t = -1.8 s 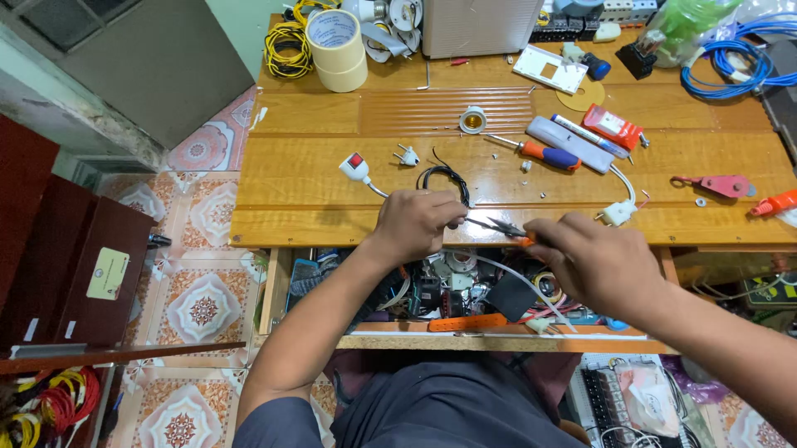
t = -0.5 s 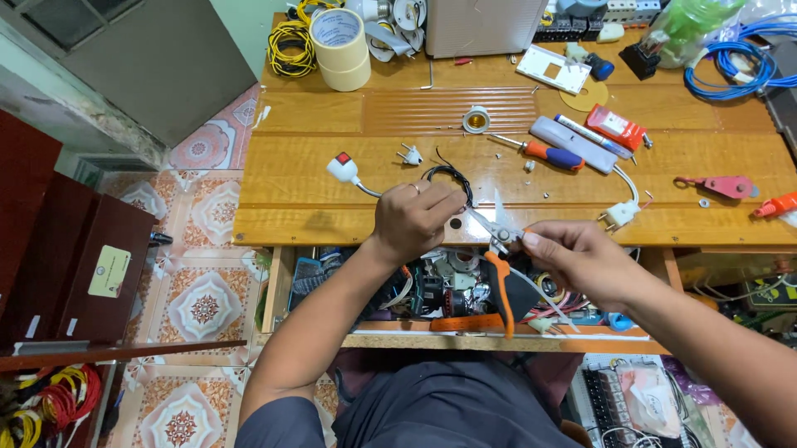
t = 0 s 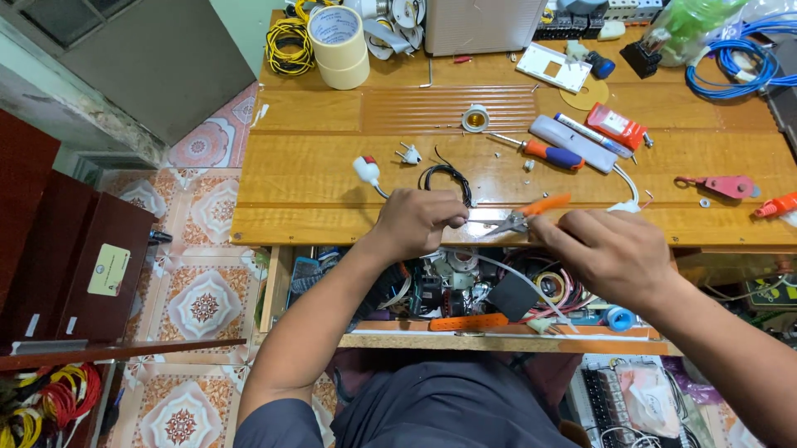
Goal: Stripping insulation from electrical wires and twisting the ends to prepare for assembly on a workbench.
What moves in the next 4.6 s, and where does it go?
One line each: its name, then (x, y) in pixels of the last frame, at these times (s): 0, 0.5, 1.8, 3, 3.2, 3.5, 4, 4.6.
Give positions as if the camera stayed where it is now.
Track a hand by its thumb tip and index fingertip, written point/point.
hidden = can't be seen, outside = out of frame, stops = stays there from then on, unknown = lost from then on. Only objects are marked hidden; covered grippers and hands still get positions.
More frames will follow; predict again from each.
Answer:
orange-handled snips: (521, 220) (516, 158) (504, 169) (526, 194) (520, 191) (511, 195) (507, 196) (488, 203)
white lamp holder with red switch and flexible metal neck: (366, 169) (363, 143) (351, 182) (386, 203) (387, 203) (388, 203) (389, 203) (334, 219)
left hand: (462, 213)/(456, 224) (439, 187)/(451, 185) (446, 171)/(445, 164) (470, 172)/(469, 168) (464, 176)/(465, 171) (470, 188)/(470, 182) (477, 195)/(476, 185) (462, 183)/(454, 184)
right hand: (551, 234)/(537, 222) (535, 170)/(533, 168) (520, 188)/(517, 165) (513, 209)/(513, 158) (512, 208)/(510, 158) (519, 209)/(508, 168) (512, 209)/(504, 171) (500, 218)/(493, 183)

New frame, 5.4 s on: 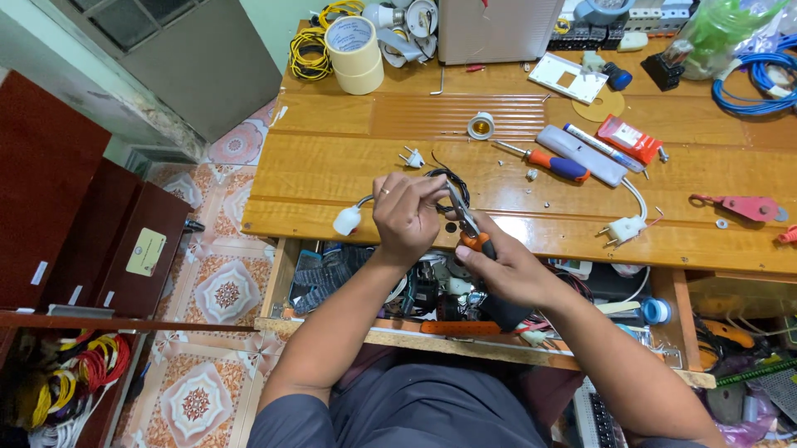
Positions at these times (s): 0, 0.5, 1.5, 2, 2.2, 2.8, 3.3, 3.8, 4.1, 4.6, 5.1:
orange-handled snips: (471, 229) (484, 223) (482, 218) (483, 206) (483, 202) (495, 166) (490, 156) (660, 172) (710, 141) (690, 155) (690, 155)
white lamp holder with red switch and flexible metal neck: (347, 220) (350, 209) (354, 185) (329, 183) (327, 200) (335, 230) (329, 218) (345, 206) (346, 209) (317, 188) (323, 184)
left hand: (450, 184)/(446, 179) (448, 193)/(446, 188) (445, 193)/(439, 196) (436, 187)/(435, 198) (427, 191)/(429, 202) (433, 188)/(431, 184) (426, 177)/(425, 177) (430, 179)/(434, 185) (426, 186)/(428, 184) (381, 170)/(384, 171) (400, 173)/(402, 169)
right hand: (461, 248)/(446, 212) (488, 242)/(479, 195) (490, 240)/(479, 196) (498, 224)/(489, 191) (507, 211)/(495, 187) (502, 192)/(490, 156) (477, 169)/(487, 138) (655, 188)/(667, 151) (699, 154)/(717, 146) (682, 204)/(672, 188) (650, 257)/(660, 234)

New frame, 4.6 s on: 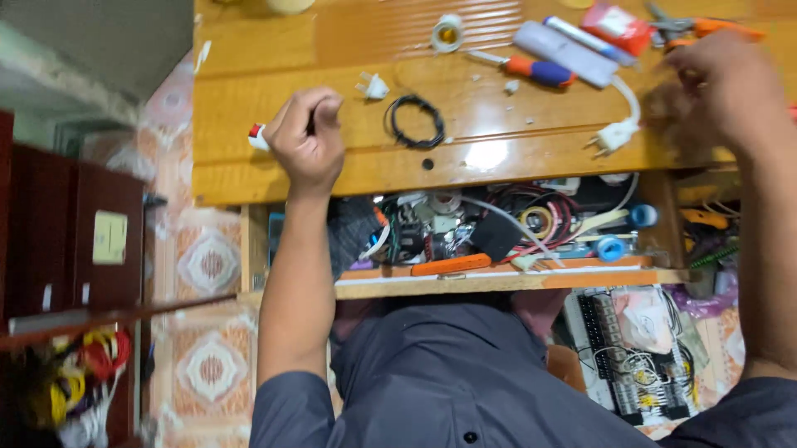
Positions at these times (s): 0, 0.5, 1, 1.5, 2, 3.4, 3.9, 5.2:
white lamp holder with red switch and flexible metal neck: (259, 137) (270, 129) (280, 119) (306, 91) (302, 99) (325, 108) stops
left hand: (331, 102)/(337, 102) (358, 102)/(359, 96) (370, 114)/(379, 117) (395, 126)/(403, 128) (416, 127)/(423, 124) (425, 154)/(424, 158) (427, 152)/(422, 160) (426, 160)/(426, 164)
right hand: (674, 89)/(664, 71) (640, 154)/(650, 128) (649, 166)/(657, 164) (473, 146)/(470, 135) (450, 133)/(442, 129) (459, 159)/(447, 149) (450, 153)/(440, 145) (446, 147)/(462, 150)

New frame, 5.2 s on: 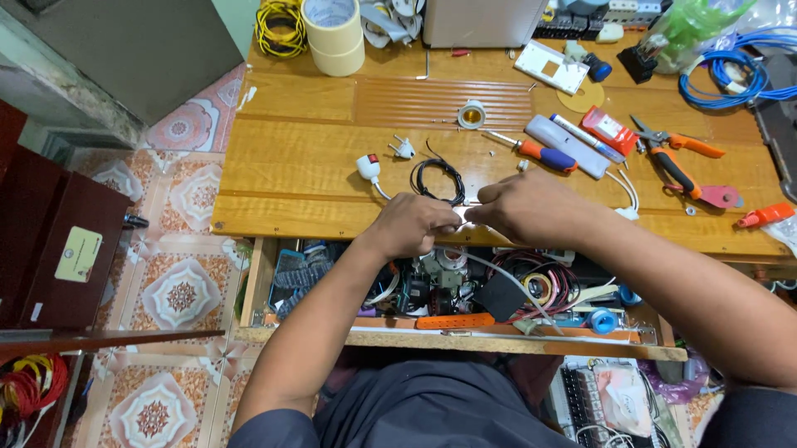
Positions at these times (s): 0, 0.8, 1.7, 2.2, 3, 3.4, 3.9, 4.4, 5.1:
white lamp holder with red switch and flexible metal neck: (369, 165) (387, 177) (368, 173) (362, 175) (361, 179) (368, 184) (378, 186) (378, 182) (399, 167)
left hand: (451, 227)/(451, 230) (464, 237)/(469, 245) (451, 220)/(460, 227) (455, 225)/(450, 234) (451, 220)/(451, 227) (453, 206)/(458, 219) (454, 216)/(457, 231) (451, 235)/(453, 241) (445, 207)/(453, 215)
right hand: (478, 218)/(491, 223) (482, 228)/(466, 230) (471, 221)/(455, 216) (482, 222)/(470, 221) (491, 219)/(475, 221) (470, 219)/(456, 211) (475, 222)/(459, 214) (489, 225)/(470, 229) (457, 220)/(443, 211)

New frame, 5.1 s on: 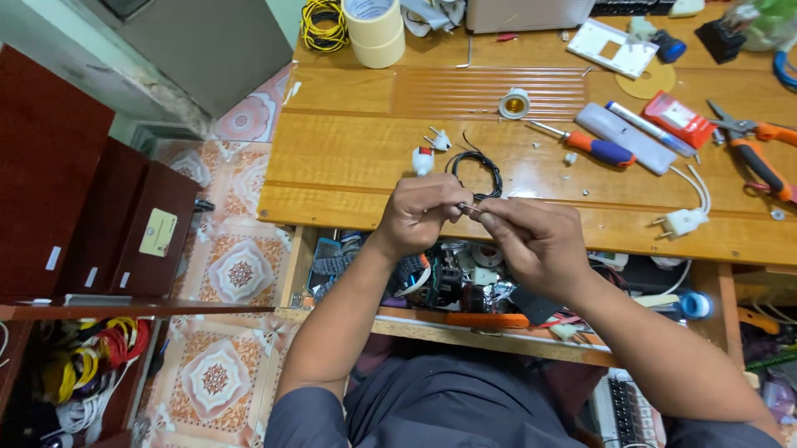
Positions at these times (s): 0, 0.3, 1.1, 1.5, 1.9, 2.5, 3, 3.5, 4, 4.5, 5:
white lamp holder with red switch and flexible metal neck: (423, 159) (441, 133) (443, 140) (488, 170) (528, 139) (500, 212) (511, 245) (511, 247) (484, 203) (478, 196) (481, 186)
short thin red wire: (472, 209) (477, 210) (521, 155) (540, 178) (568, 157) (548, 223) (561, 238) (564, 240) (560, 232) (542, 257) (541, 251)
left hand: (469, 202)/(478, 210) (475, 208)/(480, 217) (517, 246)/(529, 252) (547, 280)/(543, 283) (506, 195)/(502, 162) (515, 232)/(507, 184) (519, 252)/(516, 223) (522, 250)/(519, 216) (506, 215)/(503, 183) (500, 194)/(488, 178) (492, 180)/(494, 174)
right hand: (482, 215)/(467, 206) (481, 209)/(469, 204) (515, 169)/(507, 181) (522, 174)/(527, 188) (542, 160)/(551, 164) (508, 201)/(496, 197) (511, 221)/(494, 224) (509, 223)/(496, 229) (500, 208)/(484, 226) (500, 207)/(485, 208) (508, 205)/(495, 210)

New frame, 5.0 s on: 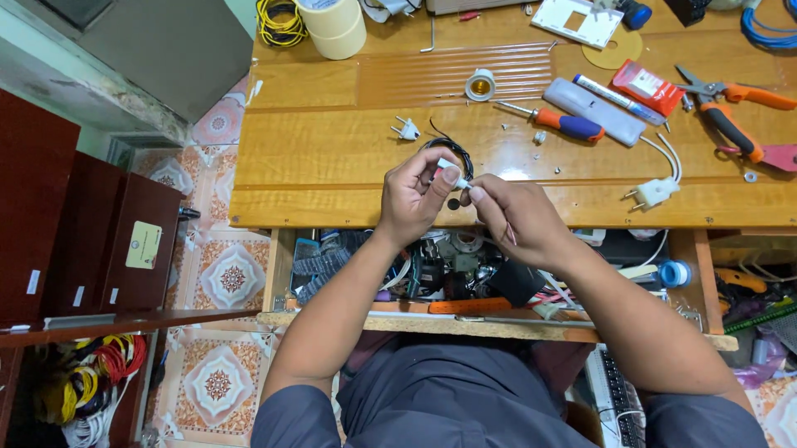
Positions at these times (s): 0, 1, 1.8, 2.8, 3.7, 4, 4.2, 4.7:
white lamp holder with red switch and flexible metal neck: (447, 173) (435, 176) (425, 176) (400, 159) (390, 154) (383, 150) (389, 149) (390, 167)
short thin red wire: (512, 234) (542, 178) hidden (552, 193) (515, 151) (503, 138) (541, 121) hidden
left hand: (456, 167)/(459, 160) (457, 196)/(449, 152) (451, 175)/(438, 170) (418, 149)/(425, 160) (421, 150)/(399, 145) (405, 138)/(394, 145) (416, 139)/(397, 136) (496, 157)/(493, 132)
right hand: (475, 190)/(464, 196) (475, 177)/(481, 208) (459, 187)/(471, 226) (480, 194)/(482, 226) (483, 160)/(482, 173) (507, 131)/(504, 170) (516, 131)/(497, 141) (515, 129)/(494, 130)

